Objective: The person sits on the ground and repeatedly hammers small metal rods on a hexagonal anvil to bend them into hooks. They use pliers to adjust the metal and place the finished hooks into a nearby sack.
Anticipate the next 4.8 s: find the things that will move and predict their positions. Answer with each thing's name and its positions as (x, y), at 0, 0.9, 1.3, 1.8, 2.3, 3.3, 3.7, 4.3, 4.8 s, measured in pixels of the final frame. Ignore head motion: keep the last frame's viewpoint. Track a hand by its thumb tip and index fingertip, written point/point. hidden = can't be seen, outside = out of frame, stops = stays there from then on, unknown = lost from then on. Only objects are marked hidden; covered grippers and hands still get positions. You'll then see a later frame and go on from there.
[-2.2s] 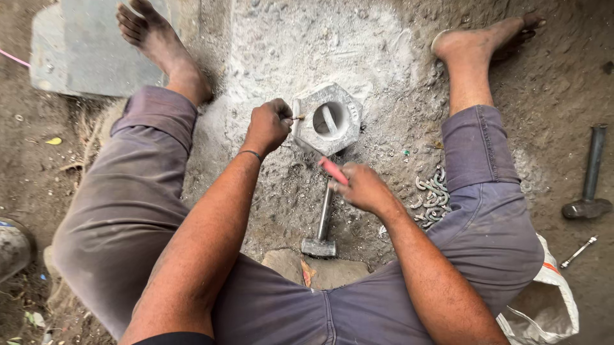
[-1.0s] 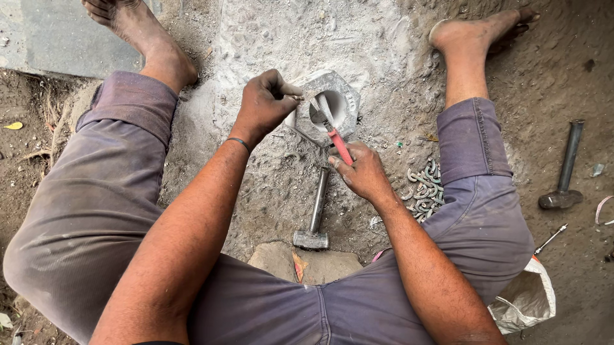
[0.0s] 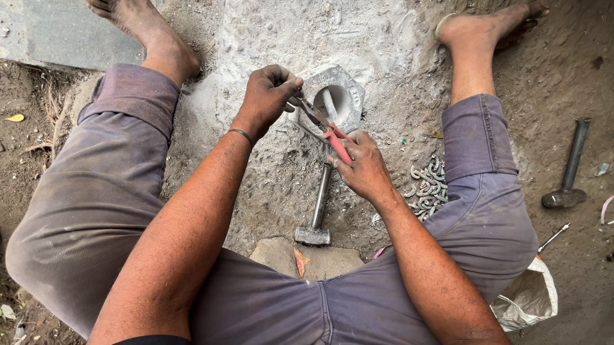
red-handled pliers: (330, 134) (327, 134) (332, 127) (264, 118) (263, 118) (260, 114) (252, 118) (243, 111) (255, 99)
dusty silver hammer: (318, 215) (318, 215) (318, 215) (316, 216) (322, 212) (361, 113) (362, 111) (341, 127) (332, 117)
small copper-colored metal rod: (298, 98) (300, 89) (323, 62) (318, 102) (311, 99) (309, 93) (308, 98) (301, 86) (308, 91)
left hand: (298, 81)/(297, 86) (296, 75)/(296, 82) (334, 109)/(331, 113) (273, 121)/(278, 113) (263, 127)/(267, 118) (260, 125)/(264, 121) (257, 120)/(258, 113) (255, 105)/(256, 103) (267, 97)/(262, 95)
right hand: (329, 161)/(337, 147) (323, 163)/(321, 154) (322, 152)/(324, 152) (304, 211)/(306, 195) (324, 217)/(322, 209) (345, 119)/(340, 129) (350, 125)/(343, 134) (332, 124)/(334, 142) (320, 115)/(323, 131)

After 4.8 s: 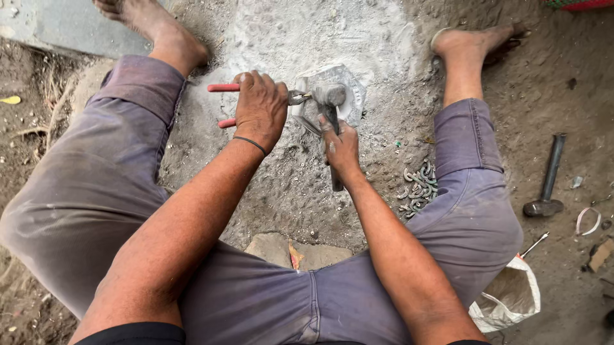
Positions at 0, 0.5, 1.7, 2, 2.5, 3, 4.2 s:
red-handled pliers: (259, 101) (256, 100) (254, 102) (251, 105) (258, 115) (249, 106) (258, 89)
dusty silver hammer: (332, 121) (327, 120) (376, 105) (341, 115) (353, 114) (348, 115) (339, 109)
left hand: (271, 98)/(266, 96) (268, 101)/(262, 96) (266, 103)/(261, 102) (263, 108)/(258, 111) (261, 120)/(268, 123) (256, 111)/(263, 112) (274, 86)/(267, 88)
right hand: (321, 118)/(323, 134) (319, 121)/(321, 135) (360, 116)/(351, 127) (336, 118)/(331, 130) (347, 113)/(342, 131) (339, 118)/(338, 137) (331, 111)/(334, 130)

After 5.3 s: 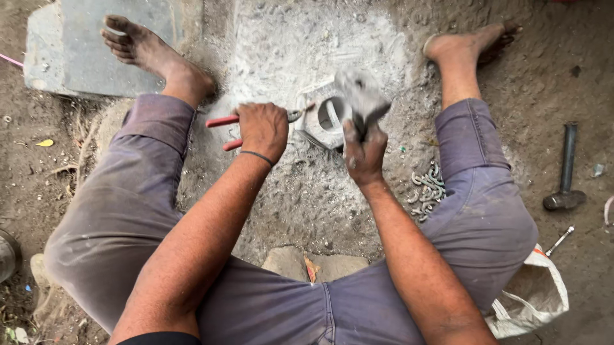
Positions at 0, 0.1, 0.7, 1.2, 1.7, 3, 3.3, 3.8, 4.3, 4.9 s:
red-handled pliers: (256, 123) (255, 126) (271, 133) (267, 139) (254, 129) (241, 140) stops
dusty silver hammer: (362, 115) (345, 130) (335, 130) (334, 134) (327, 157) (308, 196) stops
small copper-colored metal rod: (308, 108) (308, 109) (309, 115) (308, 114) (308, 113) hidden hidden hidden hidden (326, 95)
left hand: (271, 123)/(267, 126) (271, 126)/(268, 128) (277, 142)/(279, 143) (280, 146)/(279, 146) (263, 135)/(256, 128) (325, 101)/(339, 109) (333, 82)/(342, 88) (320, 82)/(317, 88) (323, 92)/(339, 103) (315, 76)/(326, 90)
right hand: (346, 127)/(342, 132) (335, 129)/(334, 137) (327, 138)/(331, 147) (327, 141)/(333, 151) (314, 169)/(325, 176) (335, 107)/(322, 119) (325, 103)/(314, 111) (312, 100)/(311, 110) (339, 117)/(326, 141) (326, 108)/(314, 131)

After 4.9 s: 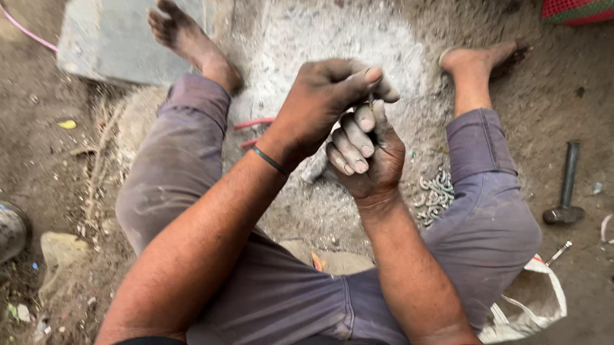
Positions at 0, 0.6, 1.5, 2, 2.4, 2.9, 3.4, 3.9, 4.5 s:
dusty silver hammer: (317, 168) (317, 168) (317, 168) (336, 185) (352, 148) (344, 125) (346, 123) (355, 125) (356, 124)
small copper-colored metal rod: (370, 99) (360, 96) (349, 93) (323, 123) (326, 118) (327, 118) (329, 120) stops
left hand: (369, 78)/(375, 93) (368, 74)/(367, 93) (350, 102)/(356, 96) (322, 122)/(321, 119) (319, 118)/(321, 115) (318, 115)/(321, 113) (320, 118)/(321, 116) (320, 119)/(321, 118) (323, 121)/(322, 121)
right hand: (374, 110)/(359, 130) (366, 107)/(352, 126) (345, 151)/(343, 157) (332, 194)/(340, 184) (340, 154)/(340, 160) (340, 128)/(342, 142) (345, 126)/(341, 139) (353, 130)/(350, 143) (352, 135)/(347, 144)

